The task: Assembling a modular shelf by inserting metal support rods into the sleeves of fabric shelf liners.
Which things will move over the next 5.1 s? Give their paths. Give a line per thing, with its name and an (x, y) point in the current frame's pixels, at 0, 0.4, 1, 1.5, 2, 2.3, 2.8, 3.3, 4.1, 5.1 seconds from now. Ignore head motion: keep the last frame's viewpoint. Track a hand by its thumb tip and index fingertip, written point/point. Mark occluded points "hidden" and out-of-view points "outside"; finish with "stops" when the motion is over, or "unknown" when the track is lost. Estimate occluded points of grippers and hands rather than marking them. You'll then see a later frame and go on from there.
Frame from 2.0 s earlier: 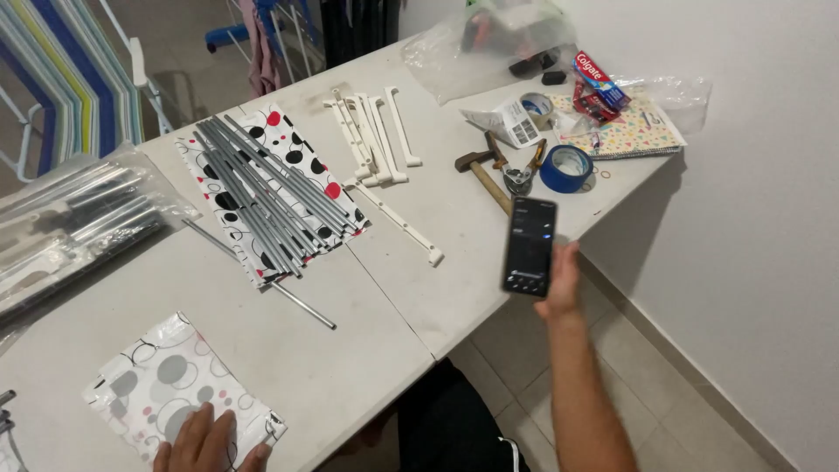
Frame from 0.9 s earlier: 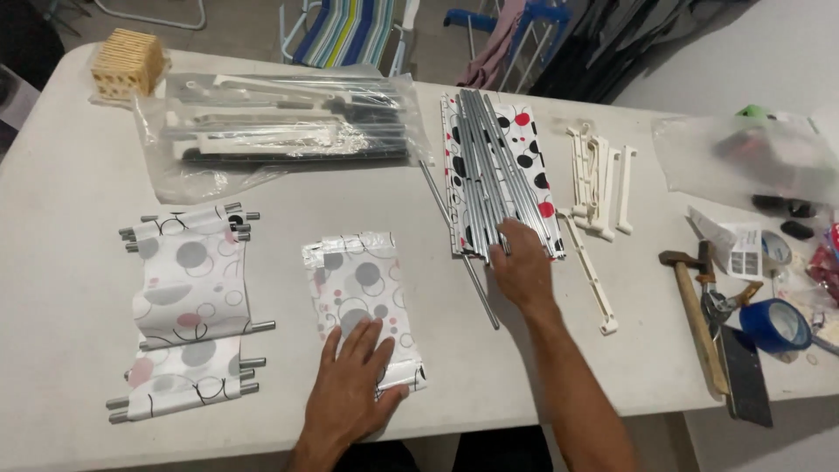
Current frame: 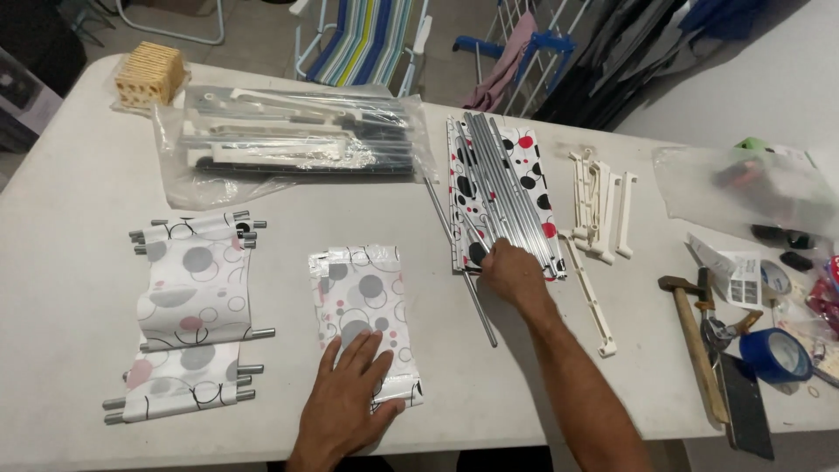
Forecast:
circle-patterned fabric shelf liner: (364, 325) (364, 325) (364, 325) (364, 325) (364, 325) (364, 325) (364, 325) (364, 325) (368, 335) (380, 332)
short metal rod: hidden (455, 163) (573, 273) (555, 308) (555, 308) (555, 308) (559, 314) (555, 312) (450, 391) (421, 394)
short metal rod: hidden hidden (553, 212) (544, 168) (470, 169) (545, 182) (589, 289) (559, 308) (458, 391) (429, 385)
left hand: (401, 402)/(389, 357) (402, 404)/(389, 359) (398, 403)/(387, 358) (401, 404)/(386, 360) (400, 406)/(387, 361) (401, 404)/(388, 360) (393, 403)/(388, 375) (403, 404)/(396, 385) (394, 397)/(388, 393) (402, 397)/(397, 397)
right hand: (493, 260)/(495, 264) (455, 182)/(470, 188) (560, 215)/(551, 209) (546, 204)/(536, 188) (472, 193)/(488, 199) (536, 204)/(533, 211) (592, 326)/(583, 328) (577, 333)/(574, 332) (473, 406)/(475, 417) (457, 389)/(456, 388)

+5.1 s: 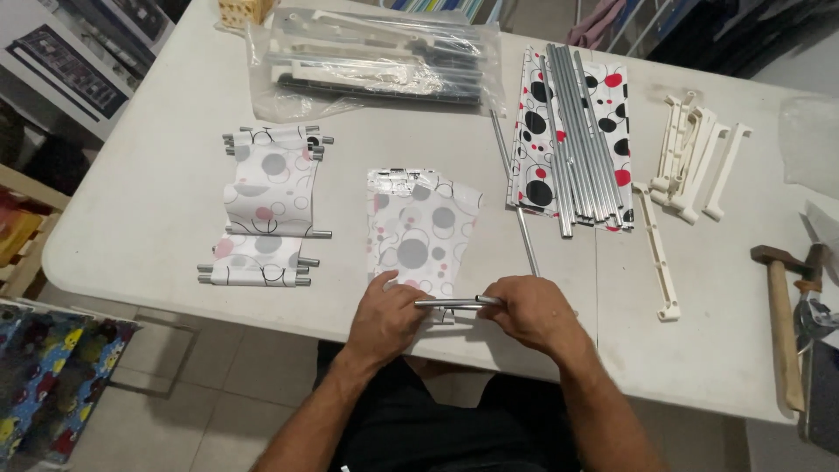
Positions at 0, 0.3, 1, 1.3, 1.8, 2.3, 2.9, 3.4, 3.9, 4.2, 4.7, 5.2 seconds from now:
circle-patterned fabric shelf liner: (422, 246) (415, 258) (426, 263) (426, 275) (427, 282) (427, 284) (426, 286) (436, 288) (432, 289) (374, 259) (259, 204) (259, 204)
short metal rod: (452, 308) (461, 313) (421, 323) (411, 342) (409, 348) (411, 349) (407, 353) (413, 351) (419, 353) (374, 346) (246, 256) (246, 256)
short metal rod: (461, 302) (461, 295) (503, 230) (541, 238) (520, 242) (517, 226) (505, 231) (476, 219) (442, 219) (341, 175) hidden hidden
short metal rod: hidden hidden (505, 265) (523, 249) (576, 257) (581, 233) (541, 238) (534, 212) (515, 278) (451, 299) (440, 293) (511, 300)
left hand: (434, 307)/(429, 307) (444, 311)/(444, 313) (441, 204)/(447, 192) (446, 221)/(458, 213) (455, 220)/(466, 219) (457, 219)/(465, 219) (465, 222)/(469, 218) (487, 224)/(490, 223) (468, 221)/(481, 217) (367, 166)/(390, 157) (355, 182)/(354, 153) (415, 329)/(418, 309)
right hand: (487, 310)/(487, 309) (479, 319)/(483, 309) (508, 259)/(500, 266) (537, 261)/(533, 277) (547, 250)/(536, 242) (546, 226)/(535, 225) (533, 246)/(529, 238) (500, 217)/(508, 209) (505, 238)/(483, 232) (417, 308)/(418, 299) (431, 277)/(415, 265) (516, 308)/(506, 291)

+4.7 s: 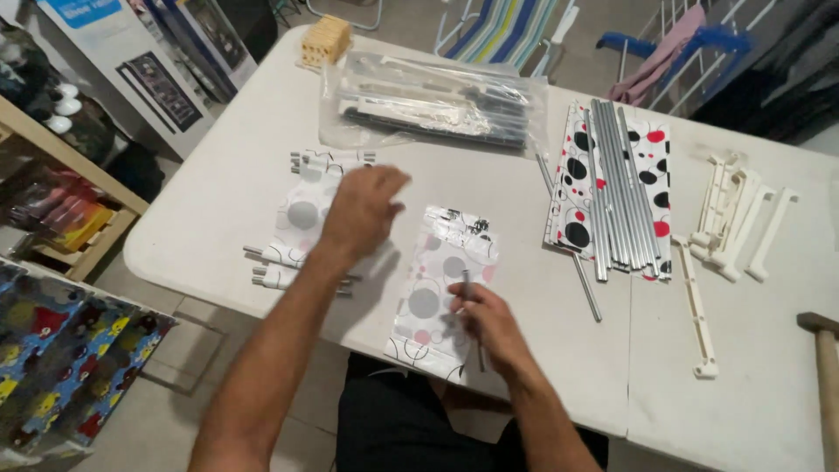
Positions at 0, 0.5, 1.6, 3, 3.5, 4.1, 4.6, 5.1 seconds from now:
circle-patterned fabric shelf liner: (439, 295) (439, 295) (459, 254) (463, 272) (458, 278) (457, 296) stops
short metal rod: (473, 319) (541, 335) (502, 353) (466, 338) (443, 358) stops
short metal rod: hidden hidden hidden (604, 251) (631, 256) (529, 237) (531, 237) (534, 248)
left hand: (405, 206)/(408, 180) (445, 351)/(450, 332) (461, 339)/(458, 333) (485, 348)/(484, 337) (468, 299)/(465, 291) (478, 239)/(489, 236) (476, 238)/(491, 230) (484, 245)/(495, 235)
right hand: (467, 302)/(451, 289) (547, 343)/(537, 325) (530, 375)/(507, 346) (591, 264)/(606, 270) (618, 304)/(631, 265) (537, 255)/(527, 247) (543, 253)/(536, 243) (539, 259)/(534, 252)

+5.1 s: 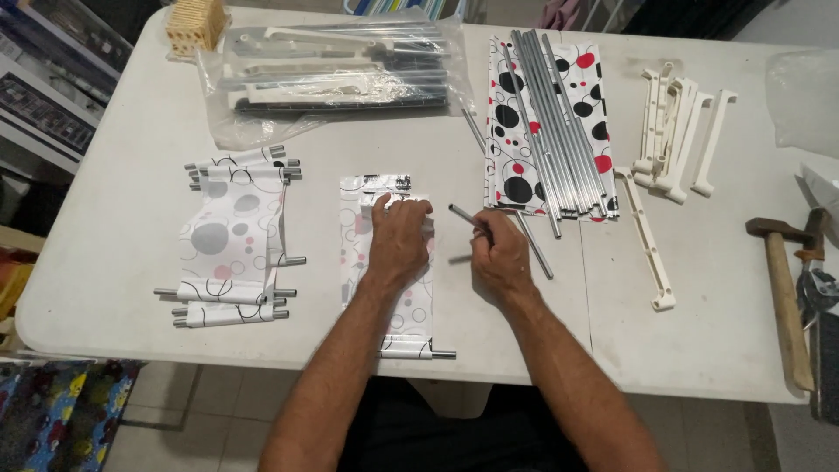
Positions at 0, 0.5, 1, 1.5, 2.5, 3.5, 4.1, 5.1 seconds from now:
circle-patterned fabric shelf liner: (406, 288) (406, 297) (400, 296) (400, 298) (402, 308) (402, 306) (407, 296) (347, 295)
short metal rod: (404, 353) (398, 366) (397, 368) (396, 368) (396, 377) (397, 378) (420, 382) (358, 377)
short metal rod: (472, 220) (439, 236) (451, 238) (449, 231) (458, 237) (405, 224) (410, 226) (354, 198)
left hand: (422, 226)/(431, 213) (414, 230)/(423, 226) (408, 230)/(417, 233) (407, 230)/(418, 235) (444, 244)/(437, 240) (448, 239)/(455, 228) (397, 322)/(392, 302) (320, 362)/(324, 344)
right hand: (479, 231)/(472, 225) (435, 245)/(440, 218) (476, 231)/(461, 228) (472, 226)/(459, 223) (485, 241)/(481, 237) (454, 236)/(455, 208) (442, 240)/(440, 228) (391, 204)/(388, 205)

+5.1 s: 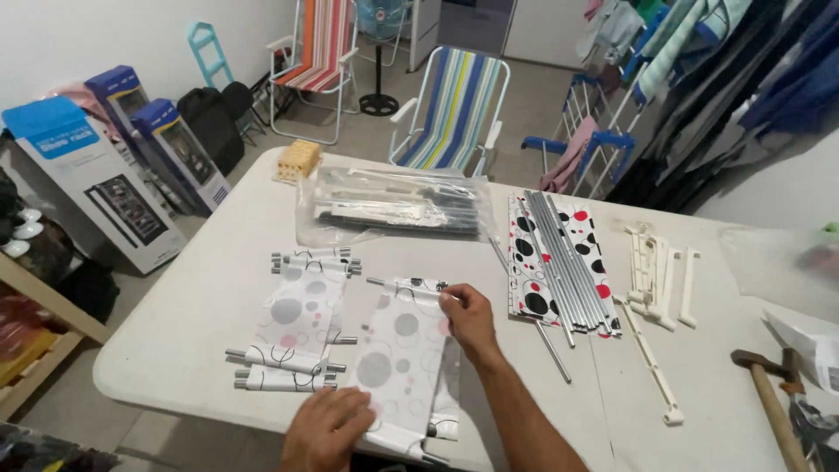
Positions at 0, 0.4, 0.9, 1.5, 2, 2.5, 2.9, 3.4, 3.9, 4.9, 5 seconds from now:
circle-patterned fabric shelf liner: (400, 367) (301, 324) stops
short metal rod: (400, 448) (290, 379) stops
short metal rod: (413, 288) (318, 271) stops
short metal rod: hidden hidden hidden hidden hidden hidden hidden hidden (593, 271) (525, 361) (524, 375)
left hand: (365, 430)/(372, 412) (261, 402)/(284, 364) (423, 405)/(434, 387) (464, 407)/(466, 389) (464, 408)/(466, 390) (466, 408)/(466, 390) (466, 409)/(465, 392) (466, 409)/(466, 391) (466, 409)/(466, 390) (476, 437)/(472, 420) (471, 426)/(467, 417)
right hand: (442, 296)/(439, 297) (364, 285)/(373, 271) (547, 321)/(549, 309) (558, 317)/(568, 321) (604, 304)/(605, 299) (625, 315)/(615, 306) (626, 311)/(613, 308) (610, 324)/(612, 323) (616, 315)/(611, 306) (561, 384)/(548, 377) (562, 397)/(548, 388)

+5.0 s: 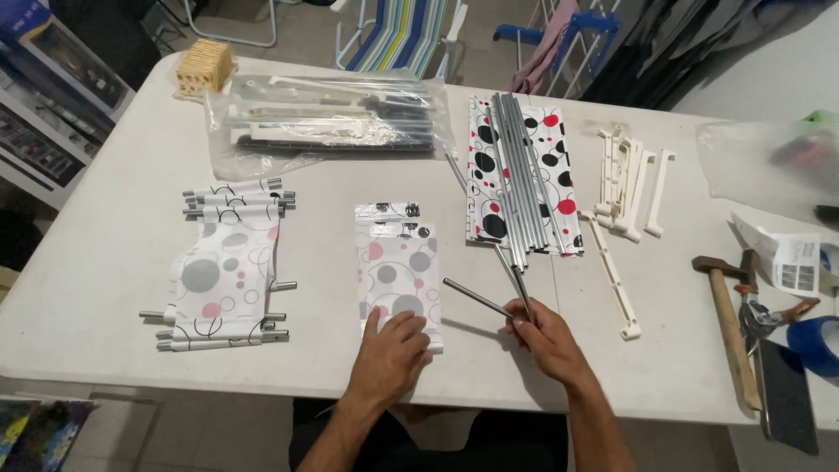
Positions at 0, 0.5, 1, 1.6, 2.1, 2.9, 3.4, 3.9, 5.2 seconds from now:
circle-patterned fabric shelf liner: (401, 286) (395, 279) (391, 278) (390, 276) (390, 276) (392, 283) (391, 292) (401, 294) (404, 320)
short metal rod: (481, 300) (480, 339) (475, 343) (467, 342) (464, 345) (432, 339) (406, 353) (402, 359) (393, 373)
short metal rod: (526, 298) (518, 331) (510, 336) (500, 336) (496, 338) (476, 307) (458, 309) (485, 294) (480, 270)
left hand: (427, 356)/(423, 347) (419, 337)/(419, 326) (412, 342)/(408, 337) (408, 328)/(407, 329) (408, 328)/(405, 330) (404, 345)/(411, 338) (414, 348)/(419, 347) (402, 240)/(411, 226) (429, 253)/(437, 257)
right hand: (519, 319)/(506, 312) (521, 355)/(507, 350) (516, 360)/(502, 356) (504, 363)/(491, 356) (501, 365)/(489, 362) (472, 334)/(467, 336) (475, 323)/(472, 322) (504, 317)/(492, 303) (499, 273)/(490, 269)

